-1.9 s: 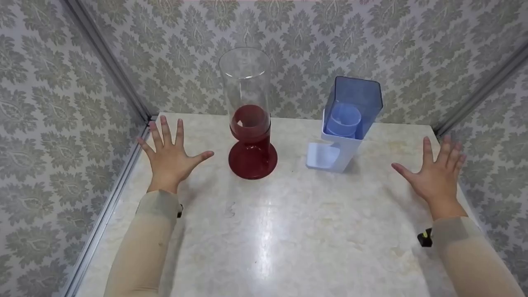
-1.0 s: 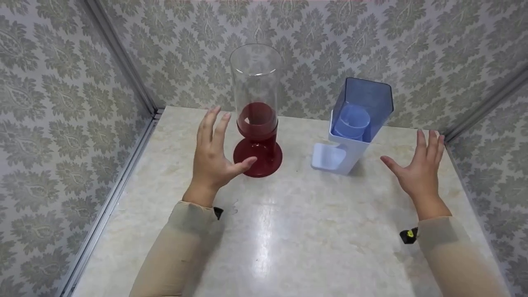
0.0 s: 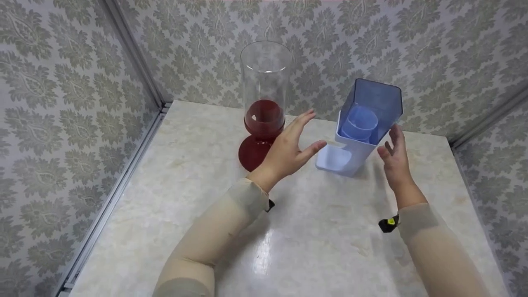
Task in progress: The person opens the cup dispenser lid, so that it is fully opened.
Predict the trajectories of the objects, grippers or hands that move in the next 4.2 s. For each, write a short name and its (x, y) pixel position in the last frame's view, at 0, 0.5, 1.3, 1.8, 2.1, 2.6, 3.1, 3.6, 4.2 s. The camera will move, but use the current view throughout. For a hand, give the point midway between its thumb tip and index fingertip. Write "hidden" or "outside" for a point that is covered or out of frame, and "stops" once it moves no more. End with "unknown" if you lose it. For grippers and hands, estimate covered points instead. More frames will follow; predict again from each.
translucent blue square dispenser cover: (370, 111) (370, 111) (369, 109) (367, 113) (364, 117) (362, 124) (360, 131) (356, 139) (356, 138)
pale blue cup dispenser base: (350, 153) (350, 153) (349, 151) (348, 155) (349, 158) (343, 166) (335, 171) (330, 174) (336, 182)
left hand: (315, 127) (331, 124) (336, 127) (333, 133) (330, 138) (327, 142) (323, 144) (318, 143) (320, 154)
right hand: (381, 130) (379, 119) (373, 121) (371, 125) (369, 128) (367, 136) (364, 151) (353, 163) (368, 164)

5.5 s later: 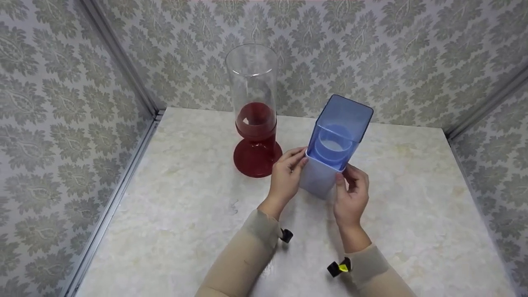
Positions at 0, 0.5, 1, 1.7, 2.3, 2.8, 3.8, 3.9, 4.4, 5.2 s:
left hand: (304, 152) (304, 152) (312, 158) (318, 157) (317, 153) stops
right hand: (337, 168) (339, 167) (356, 146) (351, 144) (355, 152) (348, 165) (348, 126) stops

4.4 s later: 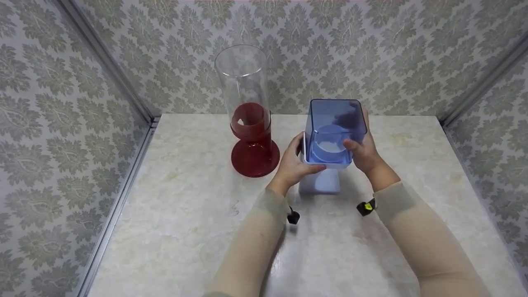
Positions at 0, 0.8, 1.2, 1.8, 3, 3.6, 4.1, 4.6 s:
translucent blue square dispenser cover: (335, 130) (335, 130) (335, 129) (336, 129) (335, 129) (339, 126) (359, 113) (395, 115)
right hand: (341, 120) (341, 119) (340, 120) (343, 118) (342, 117) (346, 114) (368, 104) (407, 106)

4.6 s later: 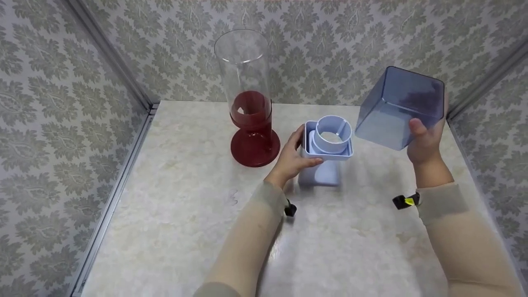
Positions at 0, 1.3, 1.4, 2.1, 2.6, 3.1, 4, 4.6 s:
translucent blue square dispenser cover: (400, 107) (408, 131) (408, 133) (404, 141) stops
pale blue cup dispenser base: hidden (325, 158) (325, 158) (325, 158) (324, 158) (326, 158) (328, 146) (335, 139)
right hand: (413, 98) (413, 132) (413, 133) (409, 139) (406, 143) (404, 144) stops

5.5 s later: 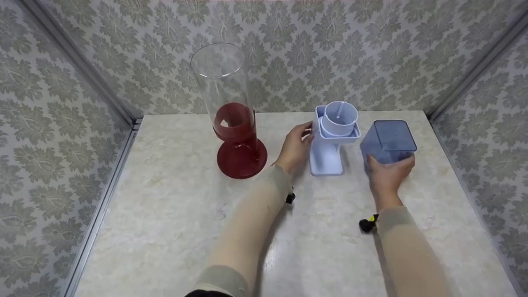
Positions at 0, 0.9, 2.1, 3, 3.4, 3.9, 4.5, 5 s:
clear cylindrical dispenser cover: (225, 89) (225, 89) (225, 89) (225, 89) (225, 89) (227, 90) (234, 93) (237, 98)
left hand: (308, 128) (304, 135) (230, 158) (212, 128) (215, 121) (208, 119) (218, 126) (221, 135)
right hand: (386, 151) (384, 152) (377, 171) (284, 157) (263, 131) (249, 126) (254, 124) (256, 124)

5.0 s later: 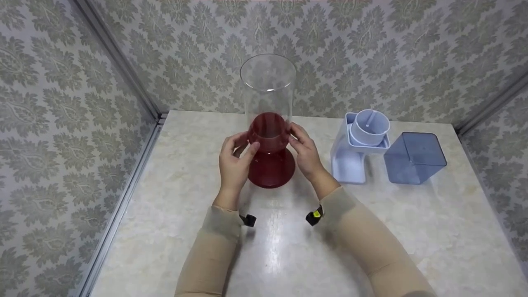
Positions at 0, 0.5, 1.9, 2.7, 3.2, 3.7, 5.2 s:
clear cylindrical dispenser cover: (269, 101) (268, 100) (271, 103) (272, 100) (272, 98) (275, 94) (334, 99)
left hand: (248, 136) (238, 117) (248, 140) (247, 132) (259, 131) (257, 130) (254, 132)
right hand: (283, 127) (274, 133) (279, 136) (280, 113) (271, 101) (273, 98) (325, 103)

